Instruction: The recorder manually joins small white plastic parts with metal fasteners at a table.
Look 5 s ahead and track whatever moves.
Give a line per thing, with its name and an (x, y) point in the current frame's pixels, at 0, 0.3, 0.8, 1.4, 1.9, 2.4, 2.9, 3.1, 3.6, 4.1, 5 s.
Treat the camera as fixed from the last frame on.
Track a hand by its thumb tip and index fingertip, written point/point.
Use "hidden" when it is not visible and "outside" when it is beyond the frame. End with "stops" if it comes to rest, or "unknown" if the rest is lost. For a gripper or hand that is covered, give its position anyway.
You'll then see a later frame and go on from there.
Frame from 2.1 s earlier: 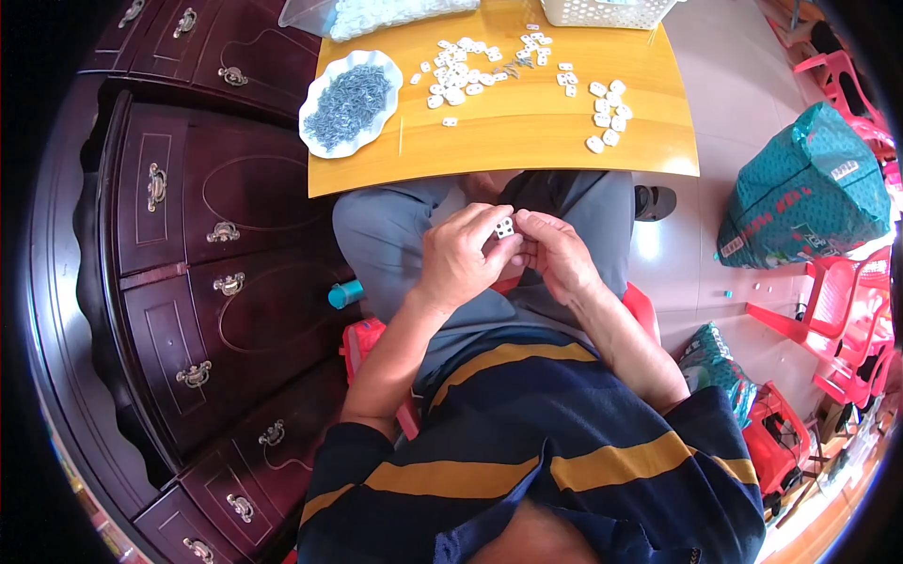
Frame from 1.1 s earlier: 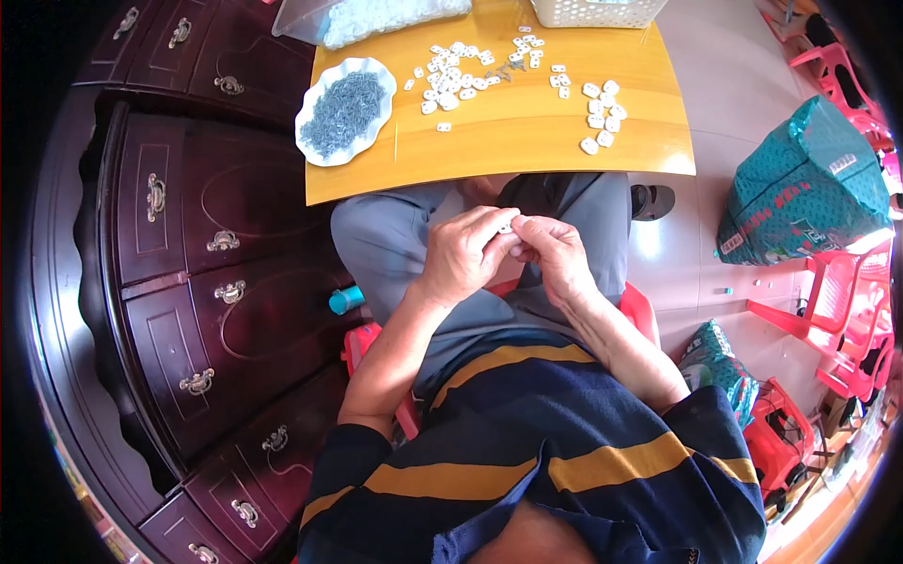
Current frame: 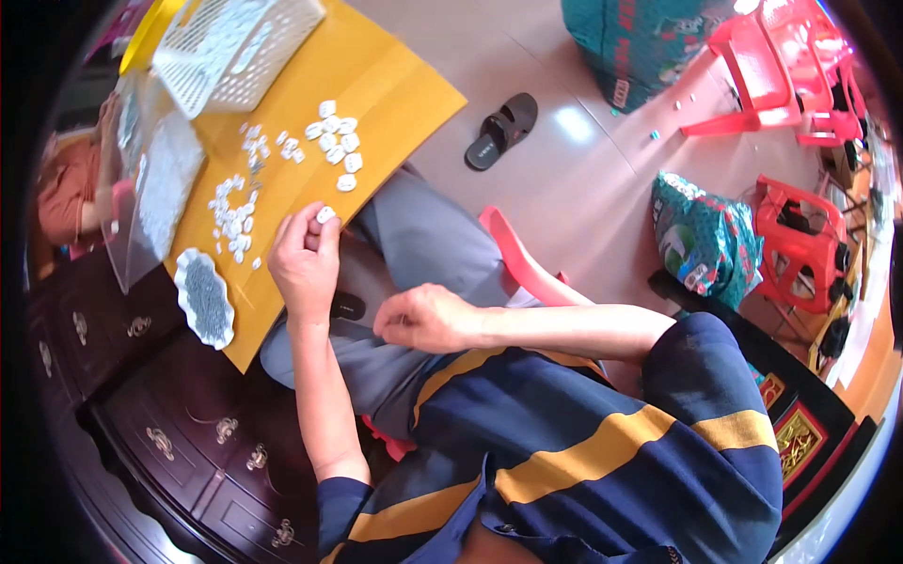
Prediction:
white rounded plastic assembly: (325, 214) (340, 177) (346, 144) stops
left hand: (330, 219)/(322, 207) (337, 187)/(327, 178) (345, 161)/(330, 150) (300, 329)/(301, 330) (293, 330)/(284, 323) (290, 200)/(263, 183) (287, 188)/(273, 174) (300, 201)/(287, 192) (335, 247)/(324, 247) (339, 267)/(337, 268) (345, 279)/(342, 280)
right hand: (386, 327)/(382, 325) (396, 368)/(395, 359) (405, 363)/(401, 356) (430, 351)/(422, 342) (414, 349)/(407, 341) (408, 338)/(407, 328) (402, 332)/(402, 322) (401, 326)/(398, 315) (403, 315)/(398, 307) (363, 250)/(362, 265) (354, 259)/(362, 265)

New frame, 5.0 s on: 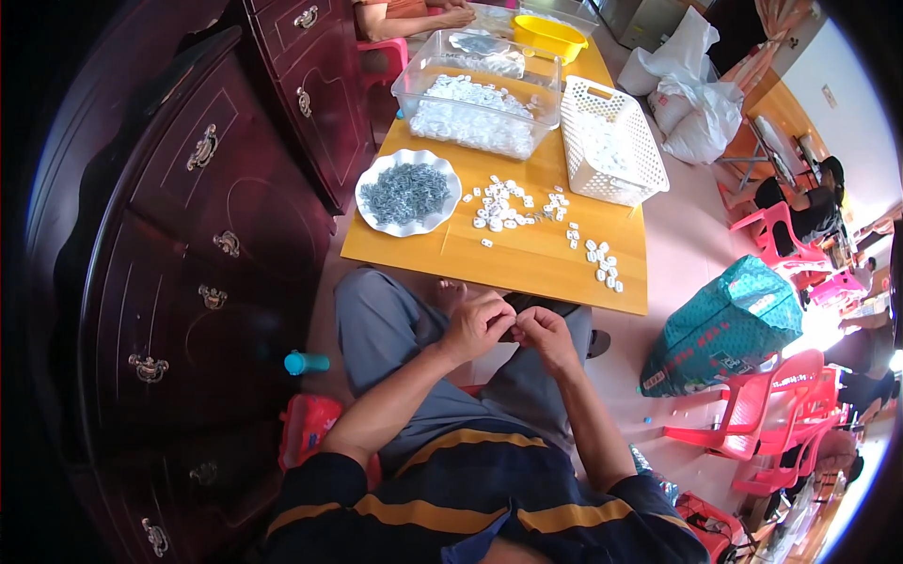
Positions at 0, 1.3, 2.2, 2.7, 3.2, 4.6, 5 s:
small white plastic insert: (487, 243) (487, 243) (518, 287) (538, 315) hidden (532, 323) (534, 322)
left hand: (510, 317)/(508, 316) (511, 321)/(509, 322) (503, 314)/(504, 315) (529, 315)/(528, 317) (521, 318)/(522, 318) stops
right hand: (522, 315)/(518, 322) (534, 237)/(535, 234) (523, 267)/(524, 270) (536, 318)/(531, 317) (533, 319)/(525, 326) (525, 323)/(519, 327) unknown

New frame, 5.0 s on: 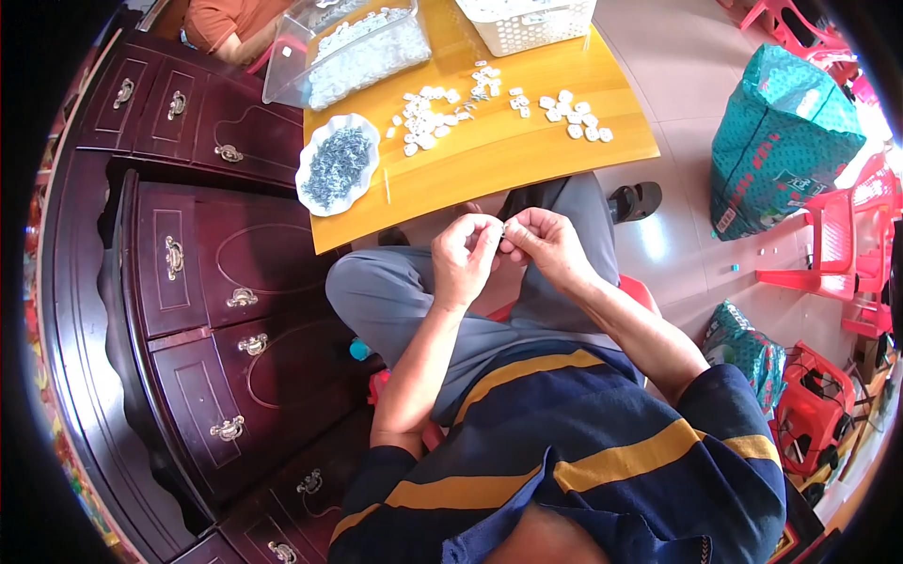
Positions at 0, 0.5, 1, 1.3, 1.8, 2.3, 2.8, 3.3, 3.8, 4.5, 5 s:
small white plastic insert: (504, 228) (502, 220) (501, 219) (499, 218) (498, 223) (494, 231) (497, 230) (517, 203) (523, 206) (512, 212) (509, 214)
small metal fastener: hidden (499, 215) (499, 214) (496, 214) (495, 219) (490, 228) (494, 227) (515, 198) (523, 200) (509, 207) (507, 209)
white rounded plastic piece: (426, 141) (426, 141) (427, 143) (416, 142) (440, 192) (463, 223) (463, 215) (473, 188) (527, 142) stops
white plastic housing: hidden hidden hidden (440, 185) (440, 185) (440, 185) (440, 185) (440, 185) (440, 185) (441, 184) (480, 208)
left hand: (496, 224)/(497, 228) (431, 156)/(426, 142) (431, 147)/(429, 145) (423, 142)/(420, 137) (438, 194)/(434, 187) (464, 223)/(466, 210) (474, 219)/(475, 207) (478, 194)/(475, 185) (517, 155)/(514, 140) (445, 186)/(438, 179) (477, 214)/(481, 205)

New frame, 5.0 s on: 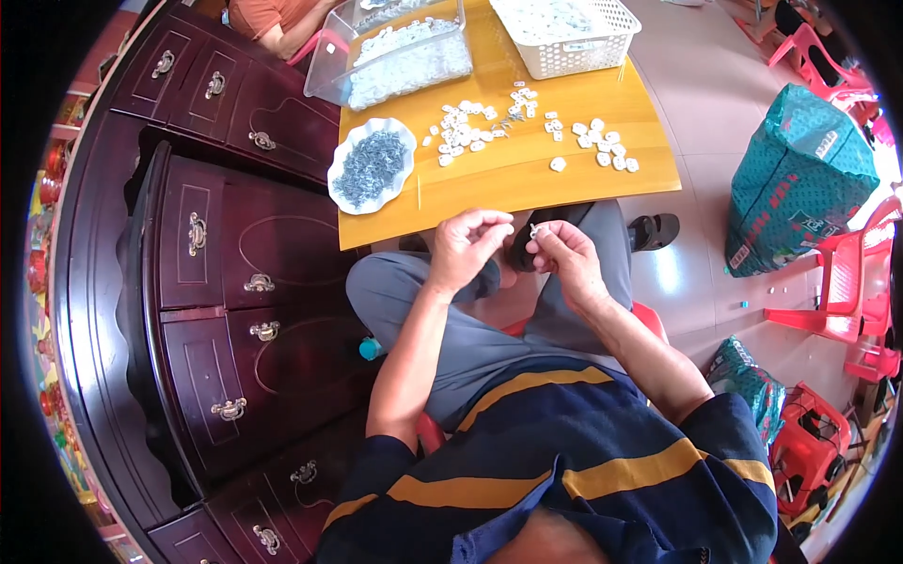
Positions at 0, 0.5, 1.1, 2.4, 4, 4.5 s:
small white plastic insert: (533, 231) (552, 224) (534, 233) (521, 246) (522, 259) (522, 258)
small metal fastener: (532, 227) (552, 218) (532, 228) (517, 242) hidden hidden
white plastic housing: (508, 223) (514, 229) (522, 237) (499, 238) (512, 250) (512, 251)
left hand: (503, 228)/(508, 220) (566, 277)/(566, 264) (516, 241)/(521, 230) (496, 236)/(501, 231) (507, 246)/(518, 238) (507, 244)/(520, 239)
right hand: (542, 231)/(535, 234) (558, 225)/(551, 227) (545, 231)/(537, 233) (531, 243)/(524, 246) (527, 252)/(524, 258) (529, 251)/(525, 257)

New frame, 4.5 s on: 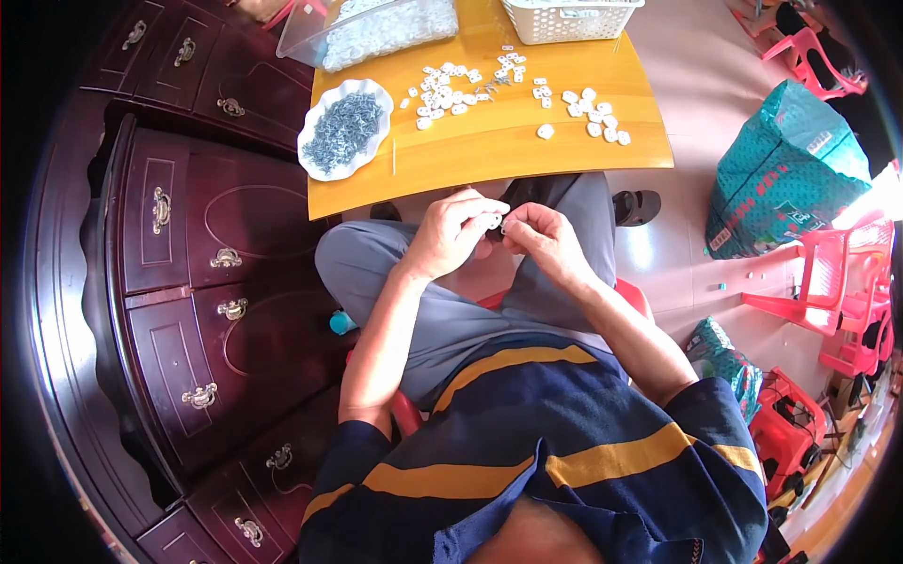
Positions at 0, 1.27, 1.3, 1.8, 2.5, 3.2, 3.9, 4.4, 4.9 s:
white plastic housing: (495, 221) (502, 215) (502, 215) (510, 211) (513, 207) (510, 209) (510, 212) (504, 215) (499, 217)
left hand: (488, 214)/(502, 208) (508, 230)/(505, 202) (508, 230)/(506, 203) (514, 227)/(502, 222) (514, 225)/(513, 230) (515, 224)/(515, 232) (513, 224)/(512, 232) (507, 225)/(507, 235) (505, 226)/(502, 237)
right hand: (511, 221)/(507, 228) (519, 208)/(509, 214) (519, 207)/(508, 214) (523, 207)/(510, 210) (527, 205)/(515, 206) (523, 209)/(512, 210) (523, 209)/(512, 211) (519, 211)/(509, 218) (514, 213)/(506, 219)

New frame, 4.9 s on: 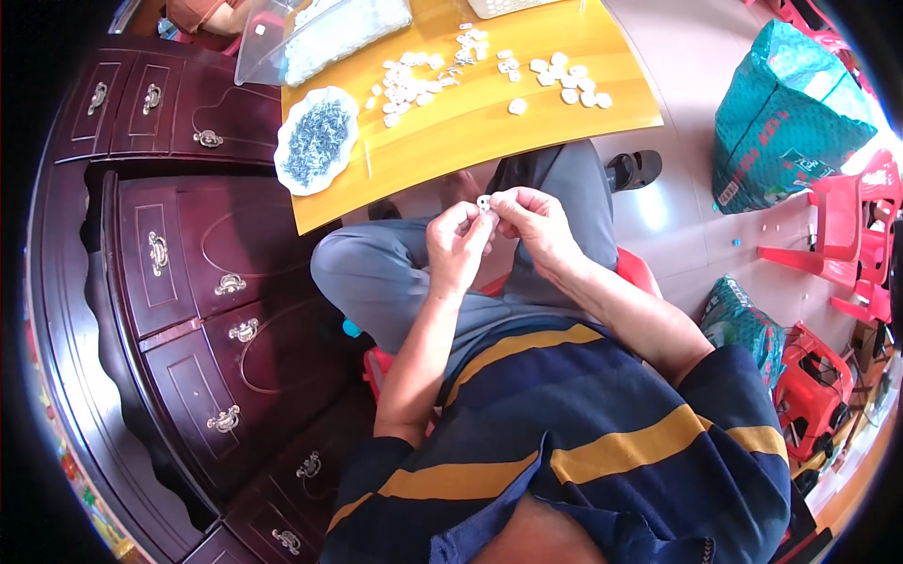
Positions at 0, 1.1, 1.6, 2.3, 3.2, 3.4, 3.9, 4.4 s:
white rounded plastic piece: (518, 106) (518, 106) (518, 106) (518, 106) hidden hidden (537, 66) (538, 65)
white plastic housing: (484, 203) (479, 218) (478, 223) (495, 163) (549, 81) stops
left hand: (491, 213)/(490, 224) (493, 231)/(486, 202) (492, 229)/(489, 207) (501, 174)/(495, 164) (545, 96)/(545, 78) (517, 97)/(510, 73) (528, 104)/(528, 69) (508, 155)/(499, 123)
right hand: (497, 197)/(490, 205) (490, 209)/(488, 223) (491, 213)/(490, 225) (518, 186)/(506, 196) (514, 191)/(504, 203) (509, 193)/(500, 204) (513, 188)/(502, 199) (516, 185)/(504, 192)

